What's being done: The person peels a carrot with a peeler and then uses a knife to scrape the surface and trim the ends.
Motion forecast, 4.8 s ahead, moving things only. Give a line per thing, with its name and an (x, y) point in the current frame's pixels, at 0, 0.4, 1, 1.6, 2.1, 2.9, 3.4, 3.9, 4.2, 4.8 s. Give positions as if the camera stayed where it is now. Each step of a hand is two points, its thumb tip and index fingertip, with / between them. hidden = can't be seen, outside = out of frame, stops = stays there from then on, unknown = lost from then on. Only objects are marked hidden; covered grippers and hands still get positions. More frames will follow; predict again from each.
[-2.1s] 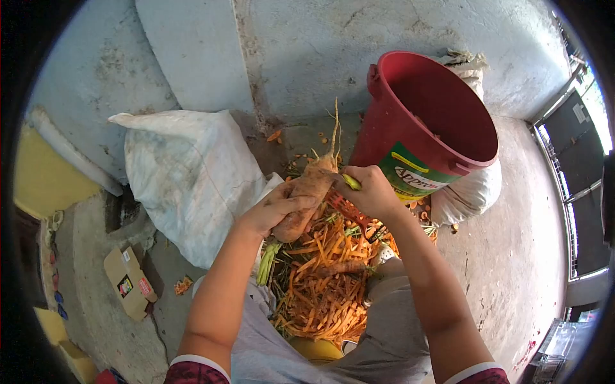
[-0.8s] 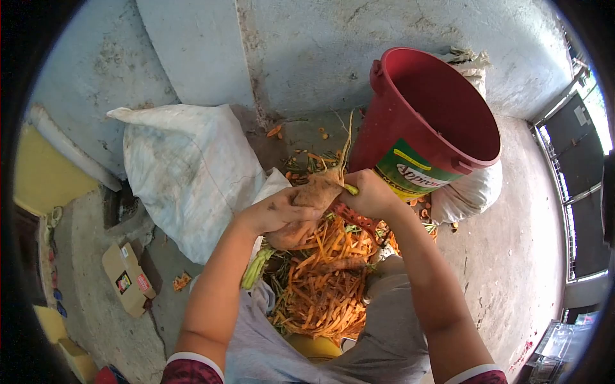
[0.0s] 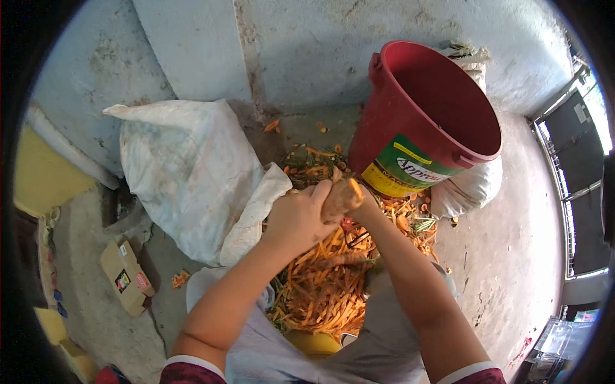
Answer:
large carrot: (339, 200) (297, 169) (299, 168) (316, 187) (302, 184) (323, 200) (300, 205) (327, 199) (311, 197) (308, 206)
orange plastic peeler: (350, 226) (343, 189) (336, 203) (378, 192) (348, 153) (356, 138) (303, 174) (379, 130) (398, 123) (315, 163)
knife with yellow-green handle: (349, 166) (349, 159) (333, 171) (377, 159) (376, 132) (392, 127) (336, 153) (418, 123) (434, 119) (346, 150)
left hand: (339, 217)/(321, 193) (308, 185)/(285, 171) (307, 184)/(287, 172) (326, 204)/(306, 187) (292, 157)/(308, 166) (314, 172)/(332, 185) (291, 158)/(315, 169) (316, 170)/(341, 187) (304, 170)/(322, 185) (310, 171)/(328, 183)
right hand: (334, 200)/(335, 195) (335, 164)/(346, 176) (327, 179)/(336, 178) (376, 192)/(385, 188) (357, 123)/(352, 133) (377, 117)/(376, 125) (319, 141)/(325, 142) (412, 111)/(407, 117) (421, 104)/(412, 111) (333, 138)/(338, 136)

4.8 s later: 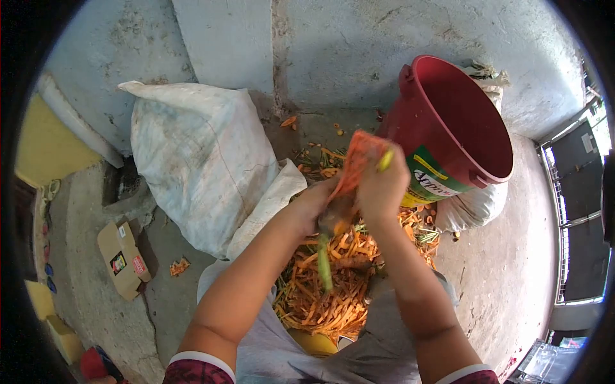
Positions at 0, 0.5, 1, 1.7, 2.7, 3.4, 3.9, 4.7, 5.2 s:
large carrot: (338, 209) (344, 194) (356, 214) (340, 212) (341, 209) (358, 210) (350, 224) (349, 199) (365, 226)
orange plastic peeler: (354, 168) (383, 147) (415, 144) (350, 181) (355, 172) (407, 146) (456, 144) (364, 170) (438, 146)
knife with yellow-green handle: (385, 159) (424, 142) (449, 143) (383, 169) (394, 150) (443, 143) (489, 147) (403, 152) (467, 146)
left hand: (345, 174)/(359, 188) (342, 169)/(359, 184) (354, 192)/(364, 210) (340, 170)/(356, 176) (338, 174)/(357, 182) (357, 182)/(369, 202) (352, 195)/(360, 214) (342, 163)/(361, 170) (362, 194)/(373, 214)
right hand: (375, 146)/(379, 145) (400, 132)/(398, 134) (438, 135)/(443, 135) (367, 157)/(374, 148) (372, 143)/(371, 148) (432, 128)/(429, 136) (476, 133)/(467, 136) (382, 140)/(381, 146) (456, 135)/(454, 140)

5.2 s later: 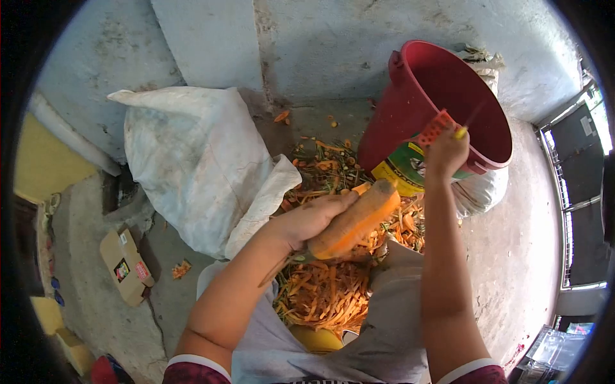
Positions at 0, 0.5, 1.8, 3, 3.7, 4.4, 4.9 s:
large carrot: (356, 221) (334, 189) (340, 201) (334, 210) stops
orange plastic peeler: (431, 132) (347, 160) (347, 162) (329, 176) stops
knife with yellow-green handle: (462, 131) (391, 145) (387, 140) (356, 154) (353, 154) stops
left hand: (350, 188)/(363, 208) (328, 156)/(347, 161) (333, 161)/(351, 171) (331, 170)/(347, 172) stops
right hand: (450, 120)/(448, 126) (367, 131)/(370, 131) (363, 131)/(367, 131) (339, 147)/(342, 145) unknown

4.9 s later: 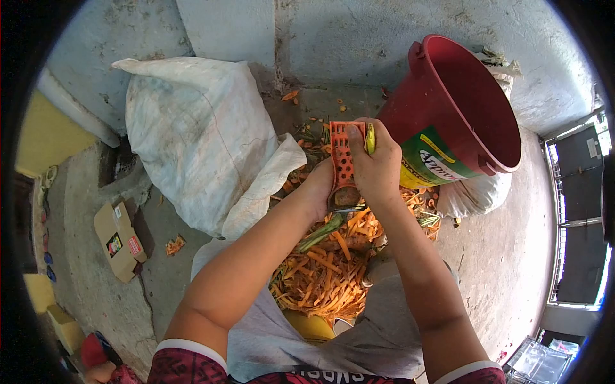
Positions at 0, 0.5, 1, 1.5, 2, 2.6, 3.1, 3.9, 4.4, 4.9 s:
large carrot: (346, 196) (346, 195) (346, 194) (346, 193) (345, 192) (345, 193) (345, 185) (344, 168) (357, 181) (346, 170)
orange plastic peeler: (343, 160) (342, 160) (342, 160) (340, 161) (340, 159) (341, 159) (348, 149) (366, 140) (401, 125) (366, 142)
knife with yellow-green handle: (370, 135) (369, 134) (367, 133) (366, 132) (365, 131) (366, 130) (382, 125) (405, 124) (440, 122) (409, 127)
left hand: (347, 155)/(365, 157) (347, 147)/(367, 153) (348, 150)/(367, 153) (343, 143)/(364, 149) (340, 143)/(361, 149) (340, 145)/(362, 150) (342, 142)/(361, 144) (339, 134)/(362, 146) (356, 151)/(376, 171) (348, 144)/(369, 156)
right hand: (353, 128)/(356, 129) (341, 133)/(354, 126) (340, 131)/(353, 125) (338, 132)/(351, 124) (337, 130)/(350, 125) (340, 128)/(351, 123) (358, 118)/(364, 118) (384, 112)/(378, 116) (426, 110)/(424, 115) (387, 112)/(387, 116)

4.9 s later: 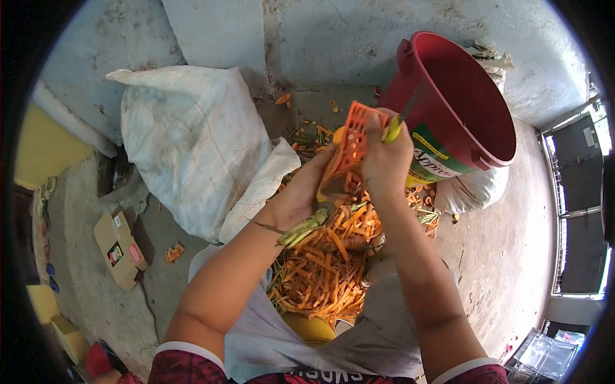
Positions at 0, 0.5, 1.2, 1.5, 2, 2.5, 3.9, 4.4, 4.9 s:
large carrot: (334, 173) (350, 187) (336, 175) (317, 168) (362, 204) (316, 135) (335, 136) (336, 137) (342, 138)
orange plastic peeler: (353, 144) (400, 120) (408, 113) (329, 150) (438, 120) (372, 174) (352, 186) stops
knife with yellow-green handle: (396, 126) (437, 115) (447, 113) (368, 130) (471, 124) (381, 146) (378, 160) (377, 161) (382, 162)
left hand: (335, 146)/(357, 158) (343, 157)/(364, 178) (335, 156)/(349, 173) (312, 137)/(337, 143) (354, 179)/(362, 184) (331, 155)/(316, 127) (325, 130)/(327, 128) (328, 132)/(327, 123) (331, 136)/(333, 121)
right hand: (372, 113)/(373, 117) (419, 104)/(417, 110) (432, 102)/(426, 106) (348, 115)/(351, 120) (455, 107)/(449, 113) (373, 152)/(380, 152) (360, 160)/(370, 154) (362, 158)/(364, 155) (365, 158)/(363, 155)

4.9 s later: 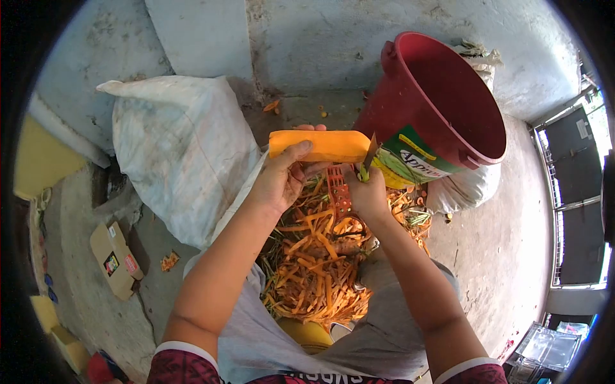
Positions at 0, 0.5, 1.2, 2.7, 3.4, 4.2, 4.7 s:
large carrot: (320, 146) (320, 146) (359, 200) hidden hidden hidden hidden
orange plastic peeler: (339, 193) (338, 191) hidden (431, 133) (309, 172) (286, 194) (398, 162)
knife with yellow-green handle: (365, 167) (361, 166) (337, 221) (420, 145) (316, 163) (305, 166) (413, 163)
left hand: (308, 144)/(310, 129) (314, 149)/(314, 129) (360, 207)/(365, 181) (306, 176)/(295, 177) (342, 209)/(336, 194) (336, 213)/(333, 199) (312, 229)/(306, 217)
right hand: (347, 164)/(345, 161) (343, 169)/(342, 174) (341, 173)/(320, 163) (437, 114)/(424, 107) (314, 134)/(295, 139) (295, 147)/(278, 155) (401, 138)/(390, 142)

